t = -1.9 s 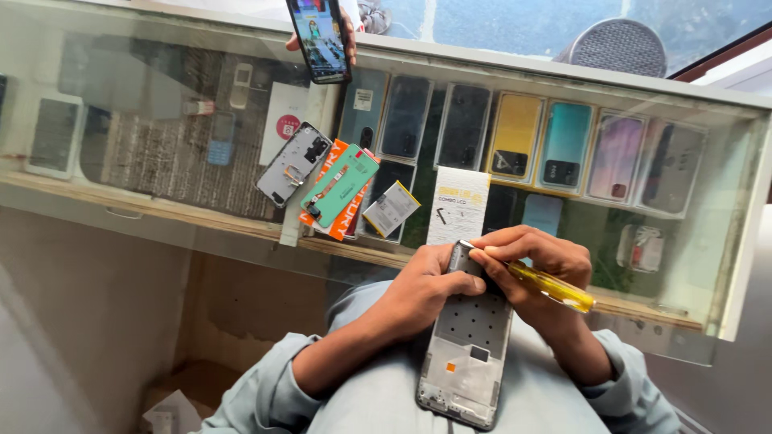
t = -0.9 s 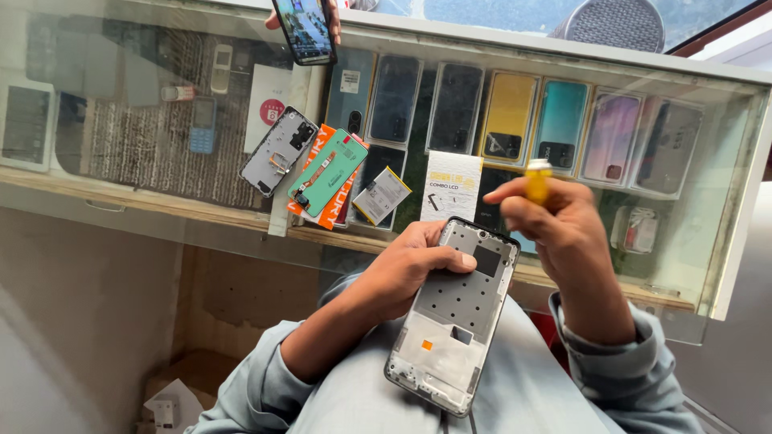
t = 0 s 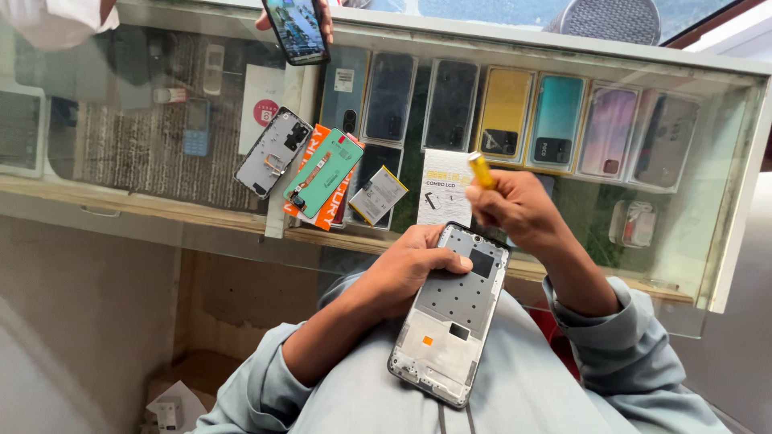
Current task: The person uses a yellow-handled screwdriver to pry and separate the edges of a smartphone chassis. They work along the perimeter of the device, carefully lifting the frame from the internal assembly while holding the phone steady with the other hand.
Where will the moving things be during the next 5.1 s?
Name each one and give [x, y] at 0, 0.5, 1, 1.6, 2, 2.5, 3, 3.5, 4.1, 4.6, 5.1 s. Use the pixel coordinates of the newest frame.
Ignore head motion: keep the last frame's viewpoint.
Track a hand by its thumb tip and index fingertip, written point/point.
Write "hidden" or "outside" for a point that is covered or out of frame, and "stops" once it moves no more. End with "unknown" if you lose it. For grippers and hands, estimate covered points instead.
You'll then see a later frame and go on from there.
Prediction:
grey smartphone chassis frame: [451, 313] [457, 310] [434, 219] [412, 176] stops
yellow-handled screwdriver: [481, 178] [478, 210] [521, 193] [486, 207] [507, 217] [483, 244] [470, 252] [462, 255] [462, 257] [457, 254] [460, 273]
left hand: [465, 264]/[466, 257] [470, 263]/[474, 264] [364, 177]/[437, 190] [439, 206]/[436, 200] [431, 207]/[429, 206] [431, 203]/[424, 201] [429, 205]/[426, 209] [433, 205]/[425, 205] stops
right hand: [468, 190]/[474, 205] [469, 228]/[467, 231] [504, 202]/[500, 204] [470, 213]/[465, 224] [513, 202]/[481, 215] [473, 237]/[472, 226] [461, 237]/[462, 231] [454, 242]/[459, 240] [450, 241]/[456, 237] [448, 243]/[455, 238] [442, 259]/[446, 253]

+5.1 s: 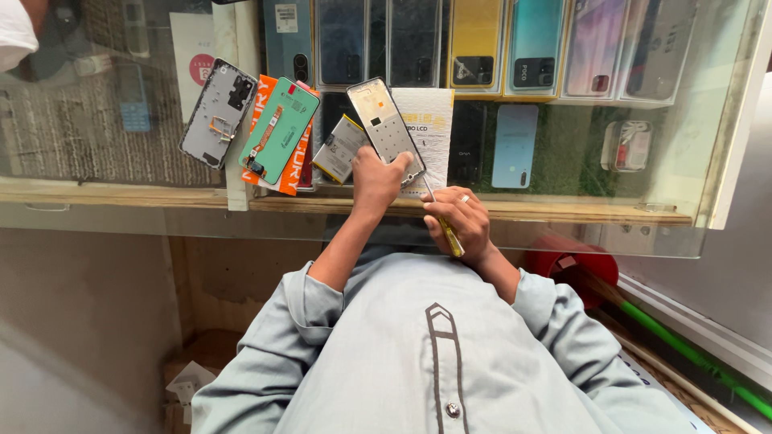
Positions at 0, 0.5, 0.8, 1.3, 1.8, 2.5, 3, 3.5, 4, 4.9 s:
yellow-handled screwdriver: [445, 224] [440, 222] [440, 215] [460, 201] [451, 202] [452, 195] [442, 177] [444, 184] [437, 178] [443, 175]
left hand: [407, 154]/[397, 156] [405, 153]/[395, 157] [405, 153]/[392, 158] [409, 145]/[404, 145] [409, 143]/[402, 136] [407, 143]/[401, 137] [407, 146]/[403, 146] [408, 146]/[400, 141] [406, 147]/[400, 143] [411, 152]/[398, 148]
right hand: [424, 213]/[428, 206] [424, 208]/[423, 199] [429, 203]/[427, 193] [448, 187]/[452, 184] [439, 190]/[446, 186] [437, 175]/[441, 174] [433, 172]/[440, 170] [429, 168]/[436, 166] [422, 163]/[432, 161] [427, 159]/[436, 159]

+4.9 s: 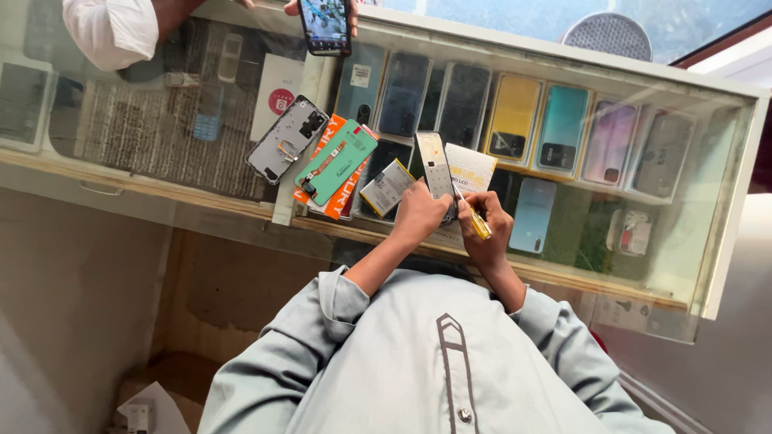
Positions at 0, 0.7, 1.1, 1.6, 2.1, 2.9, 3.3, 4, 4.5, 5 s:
grey smartphone chassis frame: [437, 176] [439, 166] [448, 169] [447, 192] [430, 185] [429, 191] [431, 192] [431, 191] [437, 201] [438, 200]
yellow-handled screwdriver: [474, 217] [515, 217] [527, 225] [540, 229] [566, 229] [583, 264] [563, 274] [557, 273] [540, 256] [553, 270]
left hand: [446, 195]/[433, 191] [458, 196]/[457, 190] [474, 215]/[476, 205] [481, 223]/[483, 175] [469, 212]/[477, 175] [452, 202]/[476, 178] [454, 202]/[475, 186] [460, 207]/[478, 187] [466, 217]/[487, 203] [465, 219]/[486, 203]
right hand: [463, 201]/[470, 203] [497, 202]/[480, 201] [498, 211]/[492, 215] [511, 208]/[506, 226] [539, 211]/[531, 220] [546, 249]/[559, 242] [526, 243]/[545, 242] [523, 237]/[541, 241] [504, 230]/[520, 233] [509, 233]/[529, 236]

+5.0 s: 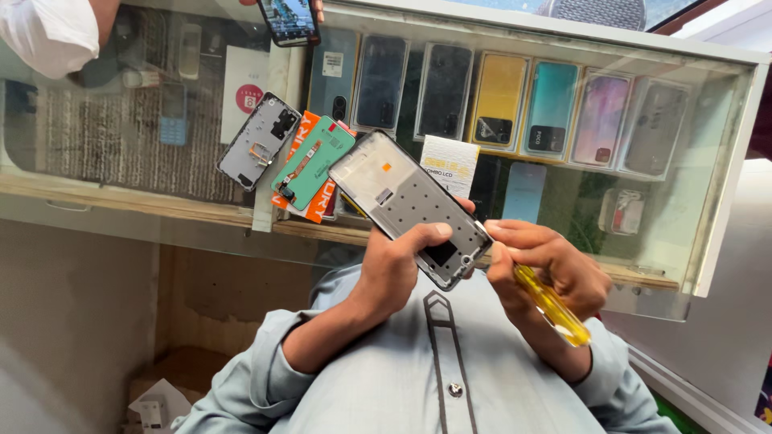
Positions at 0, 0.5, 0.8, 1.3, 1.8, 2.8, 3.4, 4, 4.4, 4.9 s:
grey smartphone chassis frame: [410, 210] [411, 212] [412, 212] [417, 215] [422, 214] [415, 227] [428, 236] [420, 228] [427, 232] [432, 233]
yellow-handled screwdriver: [534, 287] [521, 269] [529, 276] [515, 256] [517, 264] [522, 278] [517, 264] [524, 265] [523, 251] [524, 251]
left hand: [440, 231]/[463, 209] [445, 233]/[462, 215] [443, 241]/[463, 221] [455, 244]/[458, 222] [466, 245]/[470, 212] [432, 230]/[448, 200] [443, 240]/[458, 206] [427, 229]/[445, 198] [432, 230]/[451, 204] [434, 230]/[452, 206]
right hand: [487, 247]/[508, 248] [481, 234]/[501, 243] [485, 236]/[503, 245] [476, 221]/[493, 231] [482, 229]/[497, 235] [479, 237]/[498, 243] [476, 228]/[495, 238] [485, 228]/[497, 241] [485, 223]/[493, 232] [484, 221]/[490, 229]

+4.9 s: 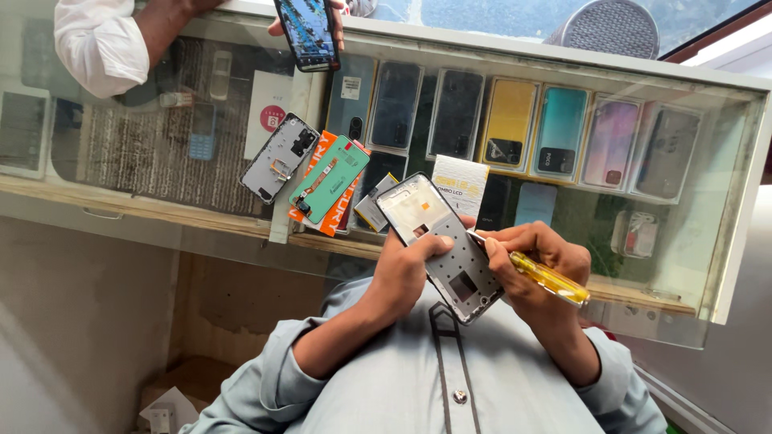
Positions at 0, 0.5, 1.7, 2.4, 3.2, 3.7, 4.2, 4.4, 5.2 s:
grey smartphone chassis frame: [442, 247] [450, 234] [448, 238] [448, 233] [448, 229] [448, 230] [449, 227] [449, 231] [445, 226]
yellow-handled screwdriver: [531, 268] [503, 227] [491, 243] [486, 238] [487, 233] [489, 244] [495, 249] [501, 251] [489, 258]
left hand: [443, 245]/[462, 222] [452, 225]/[461, 220] [450, 232]/[457, 226] [451, 228]/[456, 228] stops
right hand: [492, 237]/[498, 245] [470, 210]/[480, 218] [472, 222]/[479, 232] [470, 215]/[476, 224] [470, 213]/[477, 225] [472, 222]/[478, 233] [478, 226]/[481, 236] [482, 227]/[484, 234] [473, 231]/[477, 240]

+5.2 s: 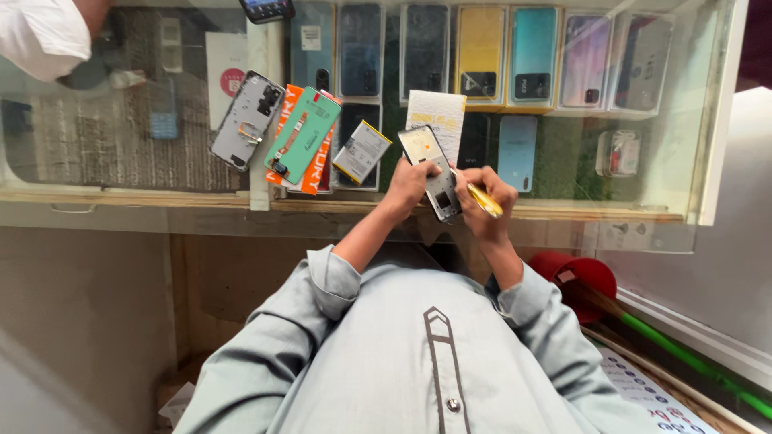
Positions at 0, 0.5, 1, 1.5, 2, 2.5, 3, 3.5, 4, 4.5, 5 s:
yellow-handled screwdriver: [478, 195] [470, 177] [468, 172] [473, 182] [474, 183] [483, 205] [472, 181] [462, 158] [464, 163] [464, 163] [509, 171]
right hand: [459, 170]/[464, 179] [451, 157]/[459, 165] [453, 155]/[462, 166] [454, 161]/[463, 170] [455, 161]/[464, 172] [463, 181]/[467, 185] [450, 161]/[461, 170] [442, 139]/[453, 149] [444, 146]/[455, 155] [442, 145]/[452, 155] [488, 160]/[479, 155]

